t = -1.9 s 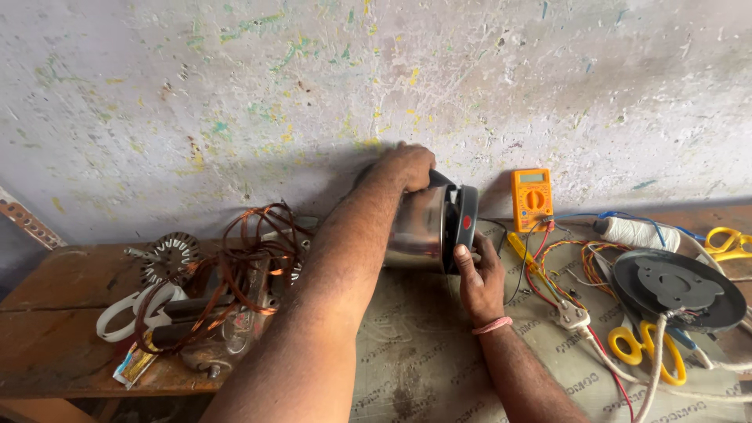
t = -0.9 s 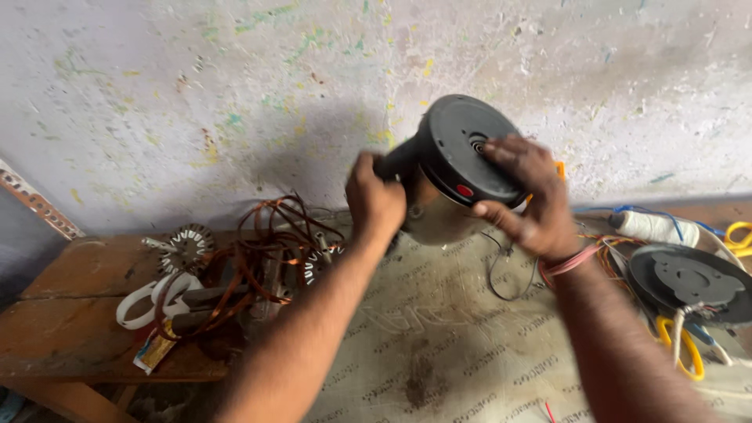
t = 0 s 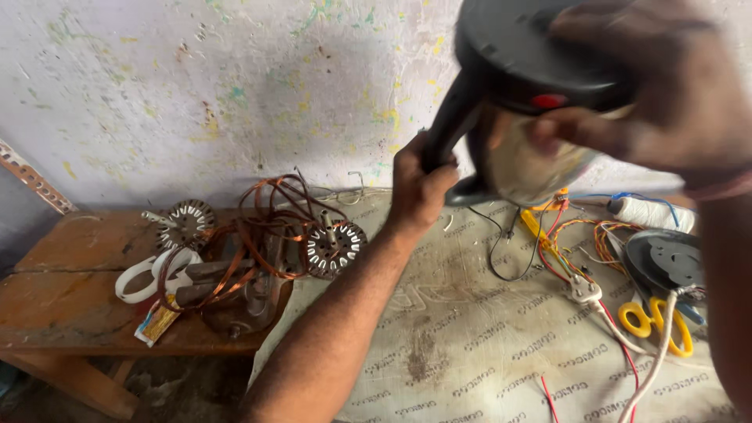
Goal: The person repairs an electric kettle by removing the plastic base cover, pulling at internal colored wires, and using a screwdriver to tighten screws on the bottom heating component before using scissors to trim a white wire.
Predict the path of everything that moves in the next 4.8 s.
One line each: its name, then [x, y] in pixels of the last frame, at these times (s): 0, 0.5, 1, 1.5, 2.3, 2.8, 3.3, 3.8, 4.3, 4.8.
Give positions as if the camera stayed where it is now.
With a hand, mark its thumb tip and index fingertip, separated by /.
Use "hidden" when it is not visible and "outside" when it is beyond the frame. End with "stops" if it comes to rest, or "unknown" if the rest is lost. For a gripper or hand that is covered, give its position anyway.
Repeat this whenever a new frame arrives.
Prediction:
stainless steel electric kettle: [535, 135] [470, 214] [464, 213] [465, 214] [448, 197] [448, 203] [445, 204] stops
black plastic base cover with red indicator: [546, 47] [471, 155] [476, 151] [467, 139] stops
left hand: [451, 173]/[447, 164] [421, 234]/[407, 193] [445, 184]/[467, 142] [443, 170]/[419, 141] [482, 220]/[449, 178] [481, 205]/[465, 164] [471, 207]/[470, 167] [476, 188]/[481, 159] [473, 177]/[485, 165] [465, 175]/[476, 165]
right hand: [566, 131]/[581, 35] [490, 206]/[482, 150] [497, 188]/[495, 132] [498, 172]/[498, 133] [496, 183]/[489, 138] [498, 184]/[488, 139] [499, 187]/[489, 144] [505, 179]/[492, 138] [509, 180]/[493, 137] [502, 180]/[491, 137]

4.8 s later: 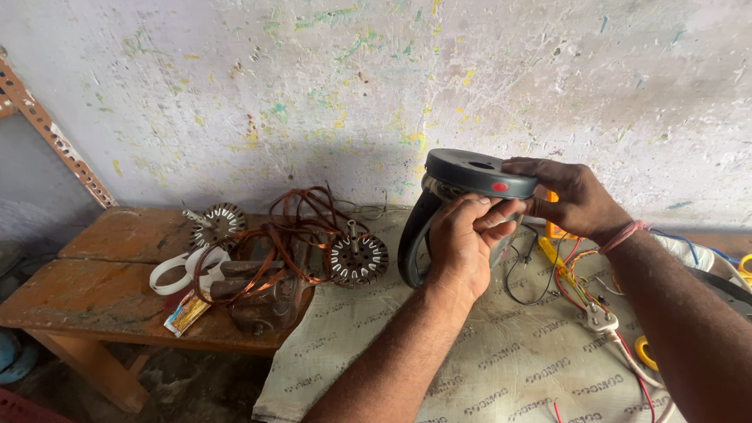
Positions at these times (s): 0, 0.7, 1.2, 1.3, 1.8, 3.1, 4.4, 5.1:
stainless steel electric kettle: [458, 229] [456, 231] [453, 229] [450, 229] [447, 230] [449, 230] [476, 238] [485, 228]
left hand: [484, 203]/[495, 194] [488, 207]/[502, 187] [481, 199]/[491, 194] [482, 195]/[491, 197] [479, 198]/[488, 198] [483, 207]/[488, 188] [431, 234]/[430, 178] [484, 252]/[454, 211]
right hand: [518, 210]/[508, 169] [522, 210]/[507, 169] [516, 214]/[502, 171] [514, 215]/[497, 172] [518, 215]/[489, 172] [497, 213]/[463, 174] [510, 219]/[475, 176] [551, 207]/[508, 176]

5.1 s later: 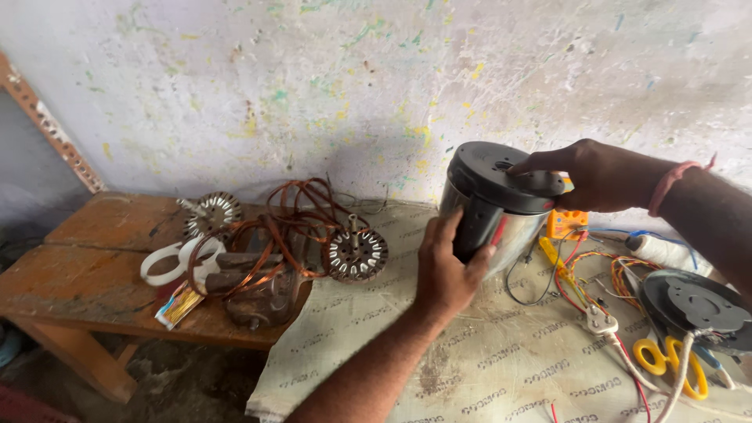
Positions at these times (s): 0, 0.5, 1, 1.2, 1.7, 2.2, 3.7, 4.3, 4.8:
black plastic base cover with red indicator: [503, 175] [524, 179] [518, 182] [512, 182] [505, 177] [506, 168] [554, 137] [593, 263] [584, 277]
left hand: [490, 250]/[461, 207] [494, 248]/[475, 202] [467, 243]/[458, 200] [455, 239]/[449, 197] [464, 225]/[454, 189] [502, 243]/[499, 208] [502, 226]/[512, 212] [502, 223]/[503, 211] [500, 223]/[501, 212]
right hand: [559, 207]/[517, 173] [560, 228]/[524, 177] [550, 230]/[516, 181] [548, 229]/[514, 181] [534, 223]/[507, 175] [551, 203]/[518, 169] [590, 191]/[559, 156] [606, 310]/[595, 262] [538, 183]/[544, 162]

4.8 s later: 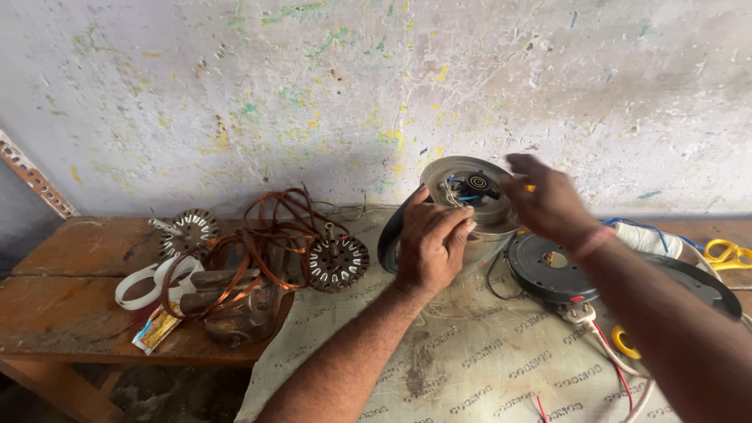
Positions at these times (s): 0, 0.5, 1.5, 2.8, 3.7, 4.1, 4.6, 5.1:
stainless steel electric kettle: [470, 217] [463, 223] [462, 214] [466, 227] [471, 225] [465, 227] [463, 233] [467, 235]
black plastic base cover with red indicator: [552, 266] [552, 266] [573, 228] [476, 161] [468, 158] [457, 162] [461, 177] [475, 171]
left hand: [469, 222]/[468, 211] [423, 164]/[423, 162] [459, 252]/[423, 233] [426, 243]/[412, 223] [469, 210]/[453, 187] [457, 206]/[452, 193] [450, 208]/[442, 201] [455, 202]/[445, 193]
right hand: [504, 179]/[510, 159] [497, 170]/[493, 177] [556, 260]/[562, 223] [522, 199]/[479, 148] [521, 204]/[475, 153] [511, 202]/[465, 159] [527, 189]/[500, 145] [524, 183]/[504, 168]

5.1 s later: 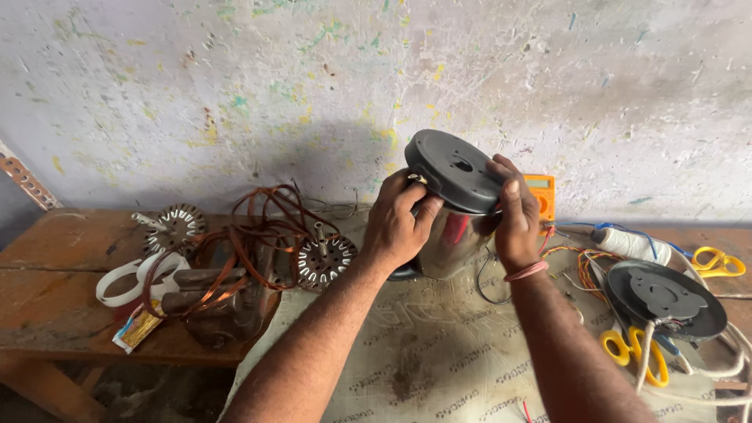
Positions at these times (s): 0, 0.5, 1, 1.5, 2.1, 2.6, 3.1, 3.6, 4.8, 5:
stainless steel electric kettle: [452, 235] [449, 235] [457, 232] [456, 232] [454, 229] [453, 229] [449, 229] [451, 233] [435, 234] [429, 240]
black plastic base cover with red indicator: [461, 170] [462, 178] [463, 173] [464, 172] [456, 167] [454, 168] [452, 171] [455, 174] [440, 175] [427, 185]
left hand: [441, 202]/[432, 192] [455, 220]/[442, 196] [454, 215]/[447, 198] [450, 209]/[445, 195] [466, 206]/[453, 194] [469, 206]/[454, 199] [469, 237]/[457, 199] [438, 230]/[432, 203] [412, 148]/[388, 155] [445, 166]/[405, 136]
right hand: [510, 184]/[492, 168] [483, 227]/[515, 173] [459, 254]/[502, 200] [459, 259]/[488, 210] [452, 261]/[488, 211] [452, 262]/[488, 212] [448, 260]/[487, 213] [449, 262]/[488, 213] [445, 264]/[483, 218] [443, 267]/[482, 219]

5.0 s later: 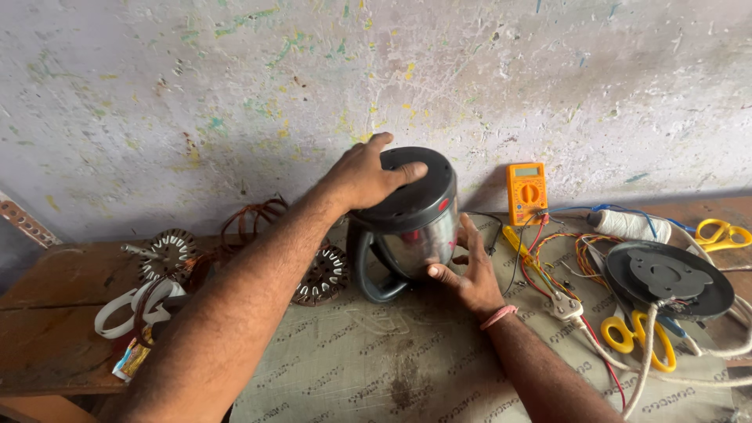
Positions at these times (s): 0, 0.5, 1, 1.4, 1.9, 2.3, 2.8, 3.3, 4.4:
stainless steel electric kettle: [414, 242] [422, 244] [421, 238] [429, 235] [434, 224] [433, 225] [429, 226] [420, 229] [419, 234]
black plastic base cover with red indicator: [405, 187] [416, 189] [428, 180] [433, 179] [448, 152] [444, 166] [437, 161] [425, 160] [437, 171]
left hand: [418, 167]/[380, 140] [438, 174]/[411, 147] [397, 134]/[376, 116] [397, 223]/[374, 193] [399, 211]/[384, 180] [396, 214]/[378, 180] [391, 214]/[372, 173] [387, 214]/[368, 172] [380, 216]/[367, 177]
right hand: [429, 268]/[468, 215] [423, 266]/[468, 209] [442, 234]/[431, 182] [471, 216]/[430, 172] [468, 196]/[448, 143] [463, 196]/[443, 155] [505, 217]/[490, 168] [535, 237]/[520, 180] [460, 200]/[440, 162]

